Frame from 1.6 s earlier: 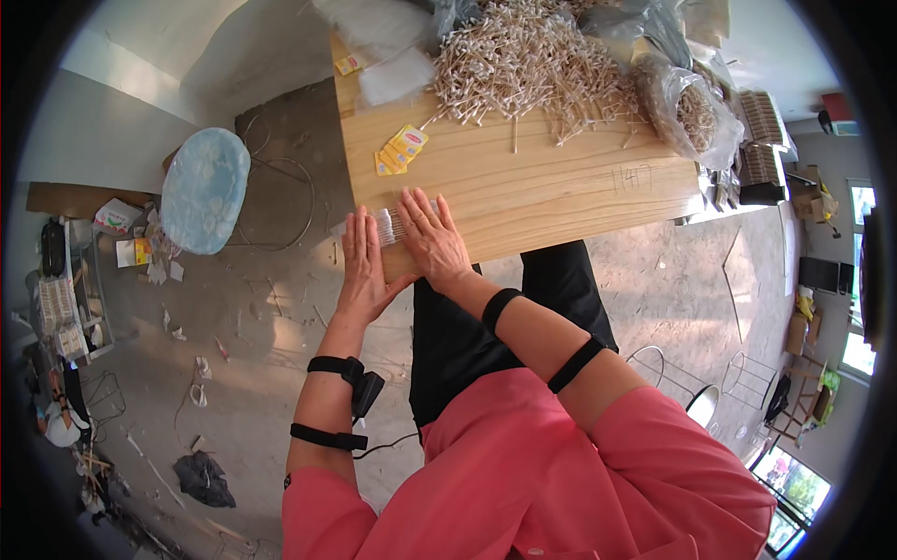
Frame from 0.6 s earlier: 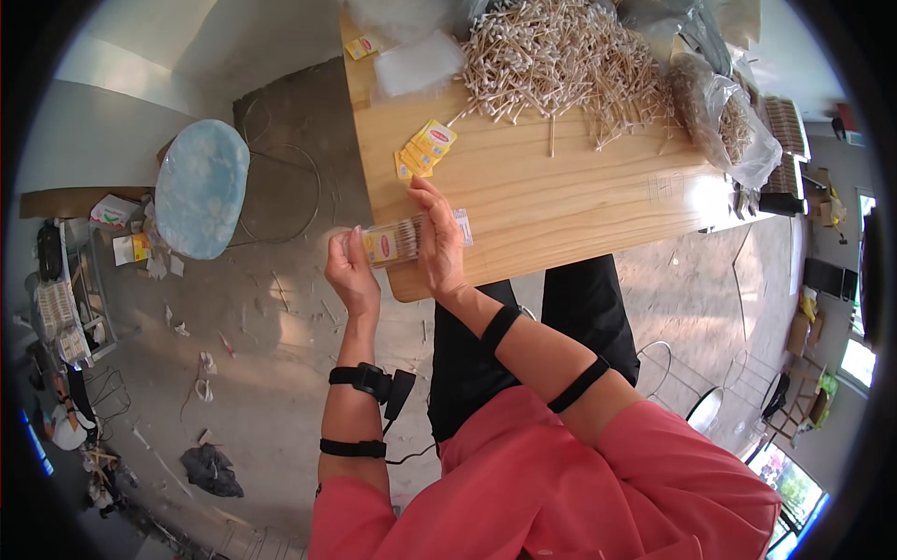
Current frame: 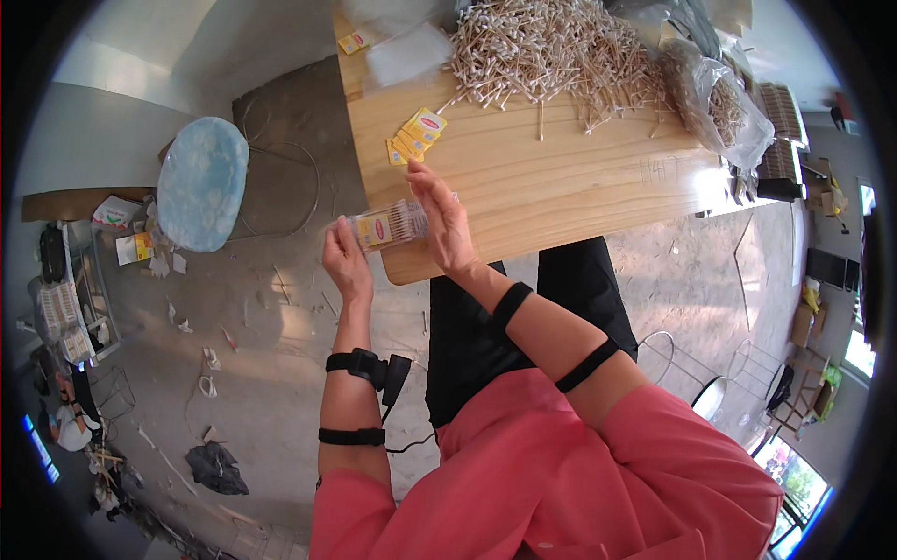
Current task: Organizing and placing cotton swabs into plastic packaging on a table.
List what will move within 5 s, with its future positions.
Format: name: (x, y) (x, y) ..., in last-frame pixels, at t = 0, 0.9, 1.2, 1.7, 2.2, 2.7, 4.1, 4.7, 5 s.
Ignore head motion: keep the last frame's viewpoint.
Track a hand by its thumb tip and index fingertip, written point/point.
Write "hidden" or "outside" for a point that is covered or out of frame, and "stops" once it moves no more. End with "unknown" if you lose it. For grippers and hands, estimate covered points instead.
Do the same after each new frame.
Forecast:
bunch of cotton swabs: hidden hidden (532, 170) (522, 184) (523, 199) (514, 206) (522, 216) stops
left hand: (339, 218)/(353, 228) (477, 232)/(480, 219) (513, 214)/(516, 191) (535, 203)/(532, 194) (526, 210)/(527, 183) (512, 221)/(515, 205) (519, 210)/(519, 199) (521, 210)/(522, 199) (522, 209)/(524, 193)
right hand: (420, 191)/(409, 178) (541, 123)/(549, 122) (554, 150)/(558, 149) (558, 180)/(556, 177) (556, 173)/(559, 165) (539, 209)/(540, 200) (574, 168)/(575, 163) (563, 179)/(564, 175) (554, 188)/(553, 183)

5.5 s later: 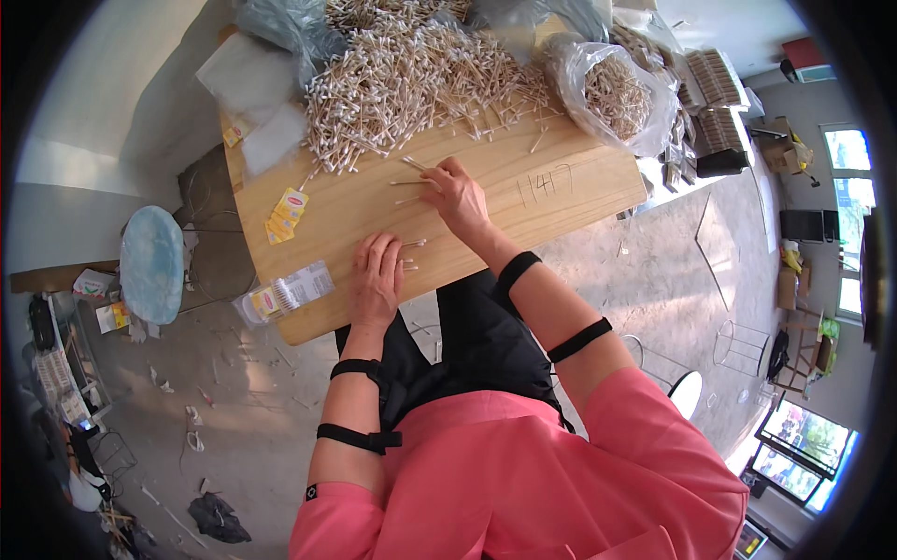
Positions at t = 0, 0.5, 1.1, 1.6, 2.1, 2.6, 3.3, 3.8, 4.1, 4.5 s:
bunch of cotton swabs: (408, 258) (408, 247) (410, 255) (406, 255) (404, 252) (404, 253) (404, 251) (396, 248) (386, 249) (394, 249)
left hand: (397, 263)/(398, 239) (399, 263)/(397, 228) (400, 263)/(394, 230) (398, 261)/(394, 231) (398, 263)/(392, 229) (399, 262)/(394, 228) (403, 263)/(399, 230) (393, 257)/(376, 224) (350, 241)/(344, 220) (359, 239)/(360, 222)
right hand: (424, 191)/(425, 186) (433, 180)/(437, 173) (455, 133)/(462, 132) (429, 198)/(433, 194) (398, 169)/(410, 170) (433, 199)/(436, 195) (397, 211)/(395, 206) (413, 226)/(416, 221) (407, 241)/(403, 223) (428, 244)/(422, 225)

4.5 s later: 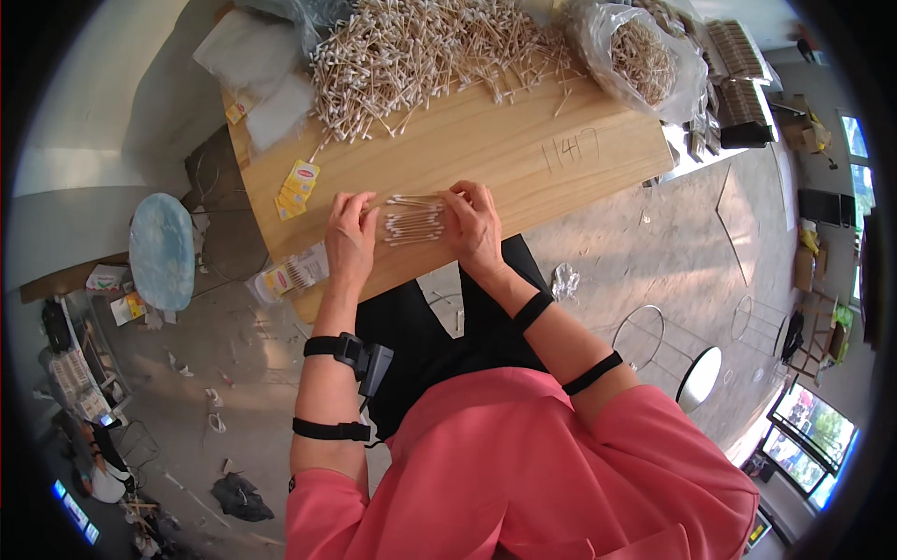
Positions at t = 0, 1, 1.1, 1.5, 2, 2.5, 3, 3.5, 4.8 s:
bunch of cotton swabs: (413, 220) (406, 228) (408, 238) (408, 238) (408, 238) (408, 238) (408, 238) (408, 238) (410, 224)
single cotton swab: hidden (406, 193) (401, 193) (391, 194) (394, 210) (321, 455) (334, 489) (382, 481) hidden
left hand: (376, 210)/(376, 192) (354, 211)/(348, 210) (355, 211)/(349, 209) (309, 215)/(305, 212) (256, 394)/(240, 384) (299, 466)/(289, 441) (346, 501)/(342, 485) (387, 511)/(347, 462) (397, 213)/(368, 186)
right hand: (449, 213)/(443, 193) (425, 212)/(417, 190) (409, 211)/(403, 195) (393, 204)/(398, 201) (398, 224)/(393, 219) (334, 450)/(325, 448) (357, 497)/(354, 486) (397, 475)/(397, 463) (438, 199)/(431, 177)

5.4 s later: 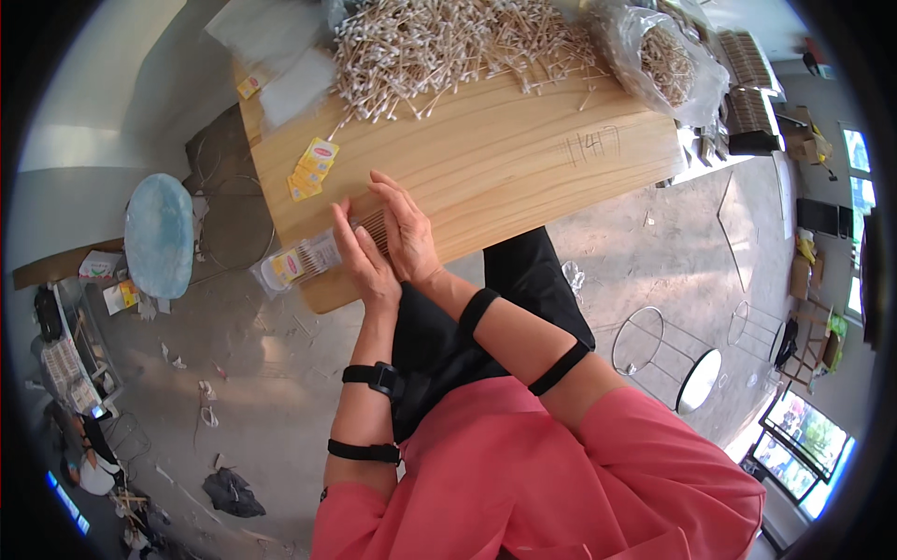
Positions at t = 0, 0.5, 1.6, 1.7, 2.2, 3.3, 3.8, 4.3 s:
bunch of cotton swabs: (373, 230) (360, 237) (361, 235) (359, 237) (327, 249) (315, 253) hidden hidden
left hand: (363, 226)/(336, 200) (408, 294)/(350, 263) (357, 283)/(298, 240) (353, 283)/(298, 240) (342, 284)/(295, 242) (260, 264)/(264, 260) (270, 263)/(276, 263) (338, 288)/(341, 275)
right hand: (391, 205)/(377, 180) (382, 262)/(365, 210) (386, 243)/(369, 204) (384, 244)/(367, 206) (353, 259)/(334, 223) (344, 223)/(324, 203) (301, 249)/(288, 224) (523, 92)/(531, 81)

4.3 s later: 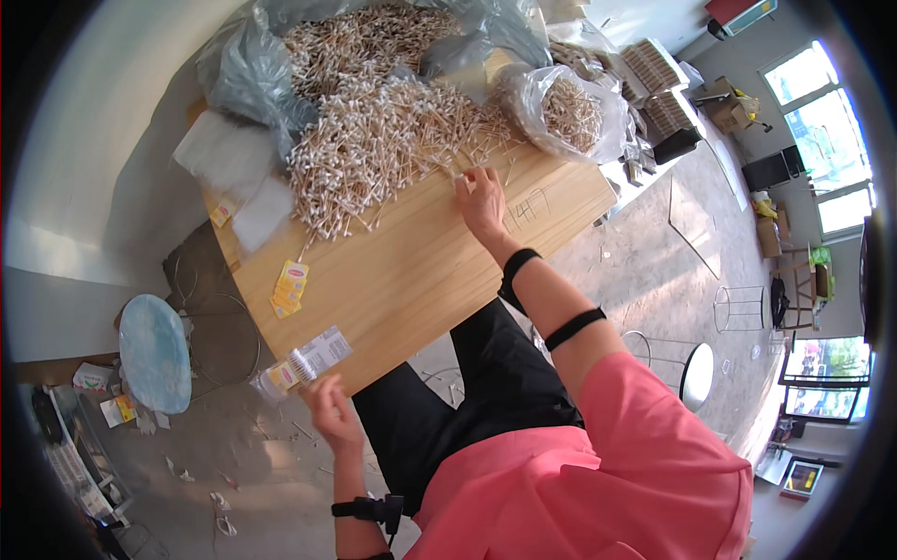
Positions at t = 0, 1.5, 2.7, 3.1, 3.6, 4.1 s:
bunch of cotton swabs: hidden (386, 303) (399, 315) stops
left hand: (332, 388)/(333, 377) (376, 322)/(372, 319) (397, 320)/(392, 316) (397, 331)/(388, 323) (391, 315)/(370, 285) (380, 317)/(374, 309)
right hand: (456, 181)/(461, 169) (430, 283)/(425, 278) (392, 286)/(401, 281) (410, 287)/(409, 277) (433, 252)/(435, 246) (424, 279)/(422, 275)

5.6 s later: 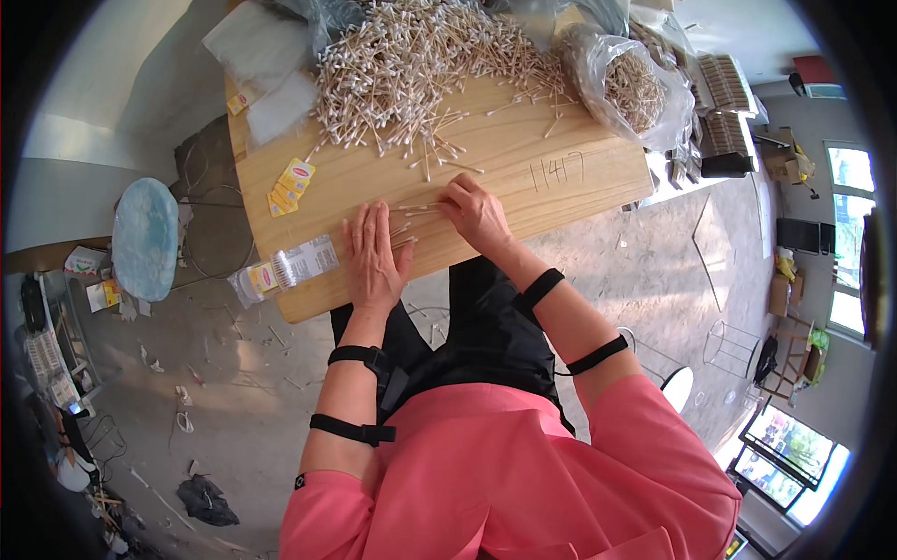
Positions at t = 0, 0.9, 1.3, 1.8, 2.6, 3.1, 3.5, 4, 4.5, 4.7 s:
single cotton swab: hidden (414, 191) (388, 221) (469, 188) hidden hidden hidden hidden hidden hidden
left hand: (405, 243)/(383, 202) (386, 231)/(362, 201) (379, 225)/(379, 216) (284, 401)/(280, 408) (393, 265)/(389, 234) (388, 260)/(381, 231) (389, 250)/(378, 218) stops
right hand: (440, 206)/(442, 199) (424, 195)/(429, 193) (396, 237)/(395, 241) (475, 197)/(480, 195) (446, 216)/(446, 207) (407, 217)/(407, 212) (426, 176)/(437, 175) (427, 201)/(430, 195) (453, 173)/(462, 169) (426, 162)/(439, 164)

